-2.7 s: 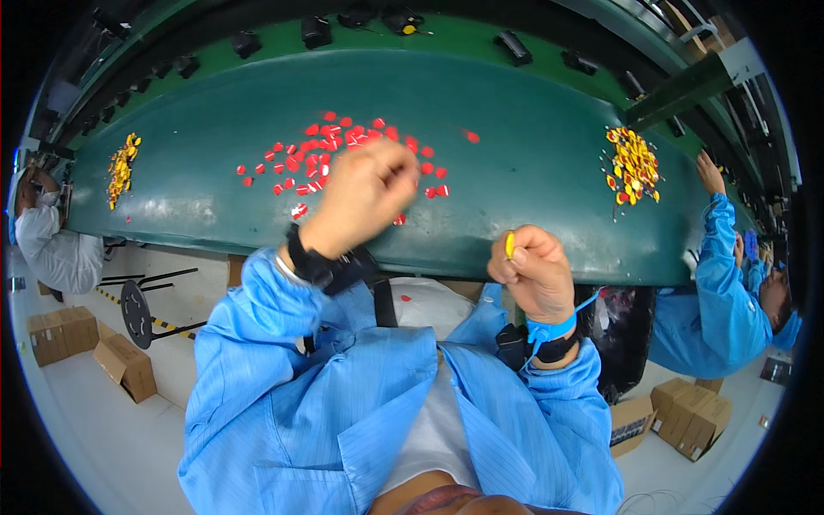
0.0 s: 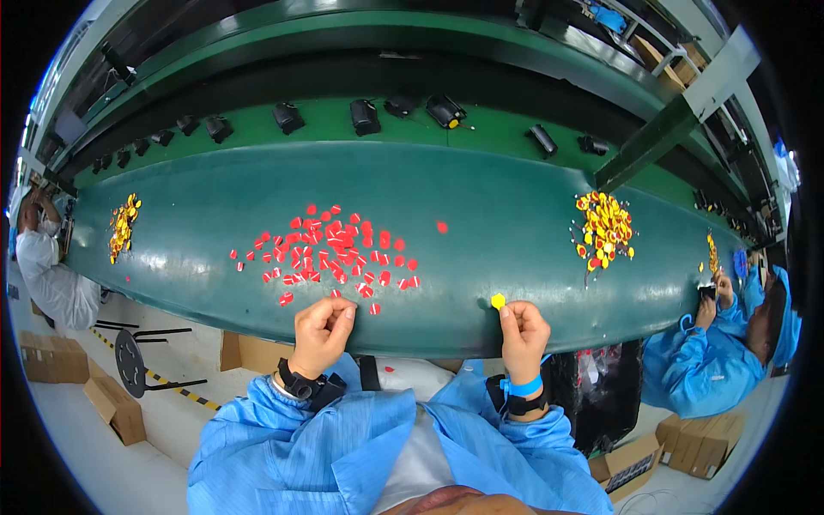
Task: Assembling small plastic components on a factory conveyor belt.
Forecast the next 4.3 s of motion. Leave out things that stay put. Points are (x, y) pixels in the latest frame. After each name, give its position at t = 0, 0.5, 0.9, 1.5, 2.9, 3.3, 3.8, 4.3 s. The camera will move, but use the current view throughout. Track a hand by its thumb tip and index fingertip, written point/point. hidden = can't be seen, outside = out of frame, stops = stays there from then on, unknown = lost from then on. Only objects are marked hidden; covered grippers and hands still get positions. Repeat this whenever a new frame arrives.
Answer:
yellow wired disc: (498, 301) (486, 296) (481, 298) (492, 281) (464, 331) (455, 320) (455, 319) (463, 316)
black plastic housing: (288, 118) (288, 118) (288, 118) (288, 118) (464, 319) (456, 309) (457, 309) (463, 305)
left hand: (350, 310)/(350, 310) (356, 315)/(354, 315) (358, 316)/(358, 315) (285, 129)/(284, 140) (456, 335)/(452, 322) (453, 330)/(444, 323) (453, 329)/(438, 326) (446, 307)/(432, 314)
right hand: (505, 308)/(504, 312) (503, 306)/(502, 313) (507, 308)/(506, 314) (507, 310)/(508, 317) (477, 330)/(476, 334) (470, 327)/(470, 332) (466, 326)/(469, 334) (457, 324)/(465, 324)

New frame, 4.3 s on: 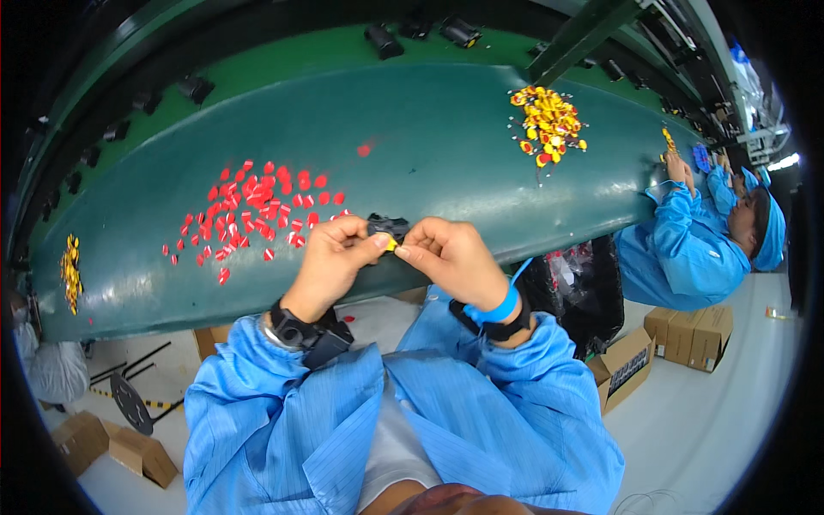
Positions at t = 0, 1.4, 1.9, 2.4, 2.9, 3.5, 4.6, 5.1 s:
yellow wired disc: (390, 243) (261, 56) stops
black plastic housing: (388, 230) (264, 45) stops
yellow wired disc: hidden (484, 77) (406, 147) (399, 174) (396, 189) (427, 216) (459, 205) (460, 211)
left hand: (387, 237)/(373, 248) (416, 114)/(414, 117) (394, 145)/(400, 153) (384, 174)/(391, 177) (382, 186)/(384, 189) (316, 189)/(316, 188) (203, 177)/(204, 187) (197, 182)/(196, 187)
right hand: (403, 253)/(414, 251) (490, 84)/(493, 79) (426, 153)/(426, 154) (415, 181)/(414, 181) (415, 190)/(410, 186) (441, 219)/(430, 225) (468, 210)/(466, 208) (468, 216)/(466, 215)

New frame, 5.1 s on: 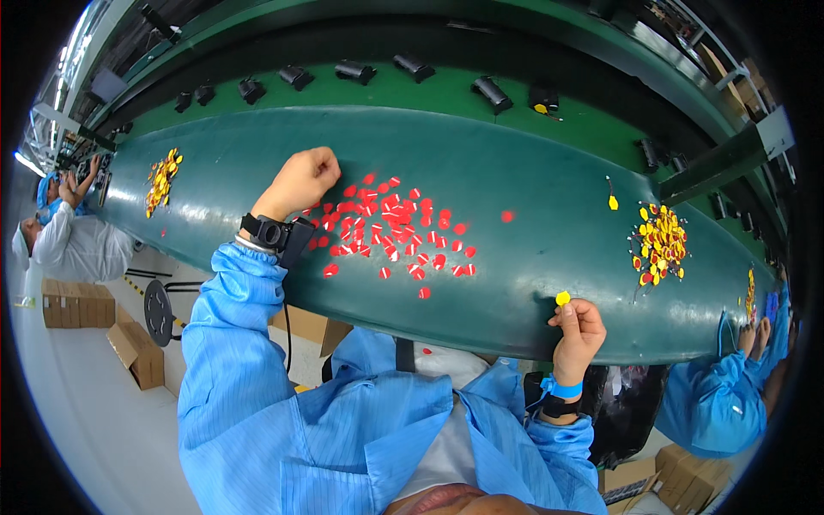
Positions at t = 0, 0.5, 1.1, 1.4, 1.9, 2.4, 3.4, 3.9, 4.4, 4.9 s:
yellow wired disc: (563, 299) (560, 299) (566, 299) (569, 298) (566, 309) (523, 344) (514, 324) (513, 307) (525, 203) (525, 105)
black plastic housing: (355, 72) (355, 72) (355, 72) (413, 59) (534, 274) (518, 324) (517, 313) (523, 309) (460, 78) (525, 93)
yellow wired disc: (613, 202) (613, 202) (613, 202) (613, 202) (613, 202) (613, 202) (613, 202) (613, 202) (602, 202) (589, 202)
left hand: (333, 170)/(331, 174) (336, 180)/(328, 164) (365, 71)/(365, 83) (368, 56)/(367, 67) (496, 277)/(501, 265) (497, 329)/(493, 316) (505, 328)/(486, 328) (499, 300)/(483, 298) (445, 83)/(446, 76) (491, 143)/(487, 140)
right hand: (568, 305)/(566, 304) (562, 308)/(562, 306) (561, 315)/(561, 314) (557, 314)/(558, 315) (562, 311)/(559, 312) (528, 337)/(525, 341) (515, 327)/(515, 337) (520, 321)/(522, 322) (611, 195)/(620, 194) (607, 190)/(603, 190)

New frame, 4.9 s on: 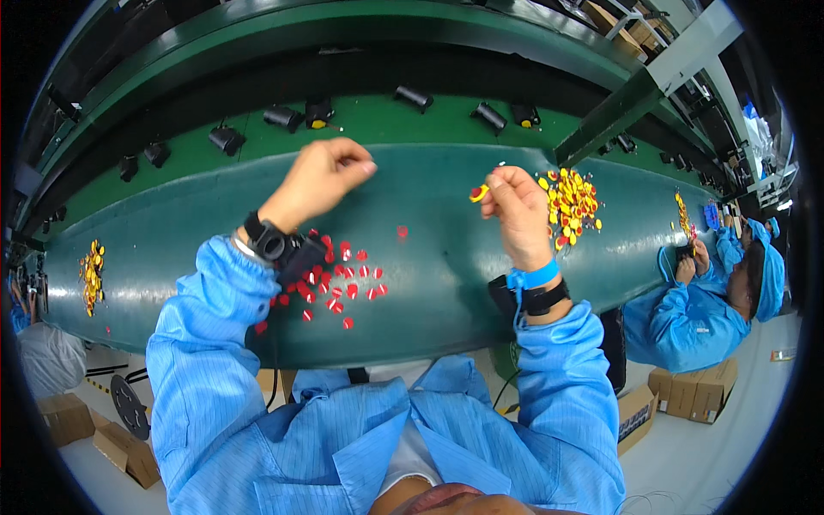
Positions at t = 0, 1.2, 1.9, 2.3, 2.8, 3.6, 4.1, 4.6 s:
yellow wired disc: (479, 193) (423, 305) (476, 295) (488, 284) (480, 294) stops
black plastic housing: (156, 153) (156, 153) (156, 153) (156, 153) (156, 153) (156, 153) (222, 113) (431, 308)
left hand: (368, 167)/(365, 165) (417, 326)/(415, 321) (352, 260)/(346, 260) (292, 241)/(303, 232) (244, 203)/(245, 202) (202, 151)/(202, 164) (225, 112)/(219, 120) (419, 316)/(416, 302)
right hand: (492, 178)/(489, 179) (437, 315)/(432, 323) (489, 303)/(486, 312) (498, 294)/(497, 302) (485, 302)/(486, 307) (486, 302)/(487, 307) (482, 305)/(484, 312) (491, 303)/(486, 308)

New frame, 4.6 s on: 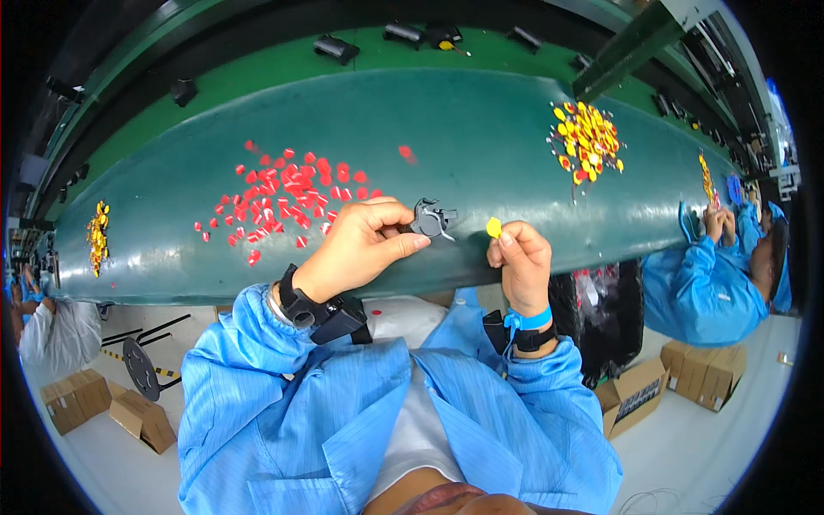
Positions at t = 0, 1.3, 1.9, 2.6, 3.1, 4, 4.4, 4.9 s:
yellow wired disc: (493, 228) (418, 257) (414, 246) hidden hidden (363, 37) stops
black plastic housing: (431, 219) (427, 249) (423, 243) (311, 38) stops
yellow wired disc: hidden hidden hidden hidden (562, 103) (404, 199) (445, 225) (469, 218)
left hand: (422, 240)/(420, 225) (429, 264)/(420, 265) (426, 258)/(421, 257) (302, 50)/(300, 41) (316, 65)/(315, 57) (387, 211)/(390, 208) (353, 189)/(356, 188) (342, 203)/(344, 198)
right hand: (504, 233)/(498, 239) (441, 265)/(445, 277) (436, 261)/(445, 275) (568, 142)/(572, 137) (562, 111)/(570, 112) (412, 199)/(407, 202) (452, 224)/(450, 242) (476, 216)/(472, 228)

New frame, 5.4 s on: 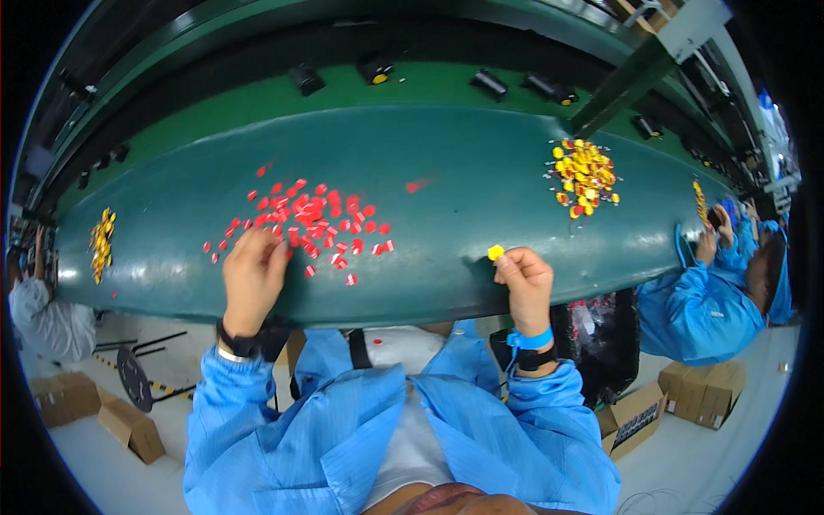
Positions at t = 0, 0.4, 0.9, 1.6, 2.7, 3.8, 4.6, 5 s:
yellow wired disc: (496, 252) (493, 256) (494, 254) (512, 243) (509, 243) (482, 280) (459, 335) (449, 293)
black plastic housing: (306, 80) (306, 80) (306, 80) (306, 80) (306, 80) (450, 275) (446, 281) (444, 280)
left hand: (280, 245)/(277, 243) (269, 274)/(270, 267) (270, 275)/(268, 267) (196, 212)/(200, 207) (339, 64)/(333, 85) (439, 293)/(438, 281) (441, 299)/(436, 291) (437, 305)/(439, 292)
right hand: (500, 259)/(499, 262) (499, 263)/(500, 270) (500, 260)/(502, 270) (518, 247)/(516, 258) (511, 250)/(510, 259) (494, 286)/(492, 288) (473, 335)/(476, 334) (460, 299)/(461, 304)

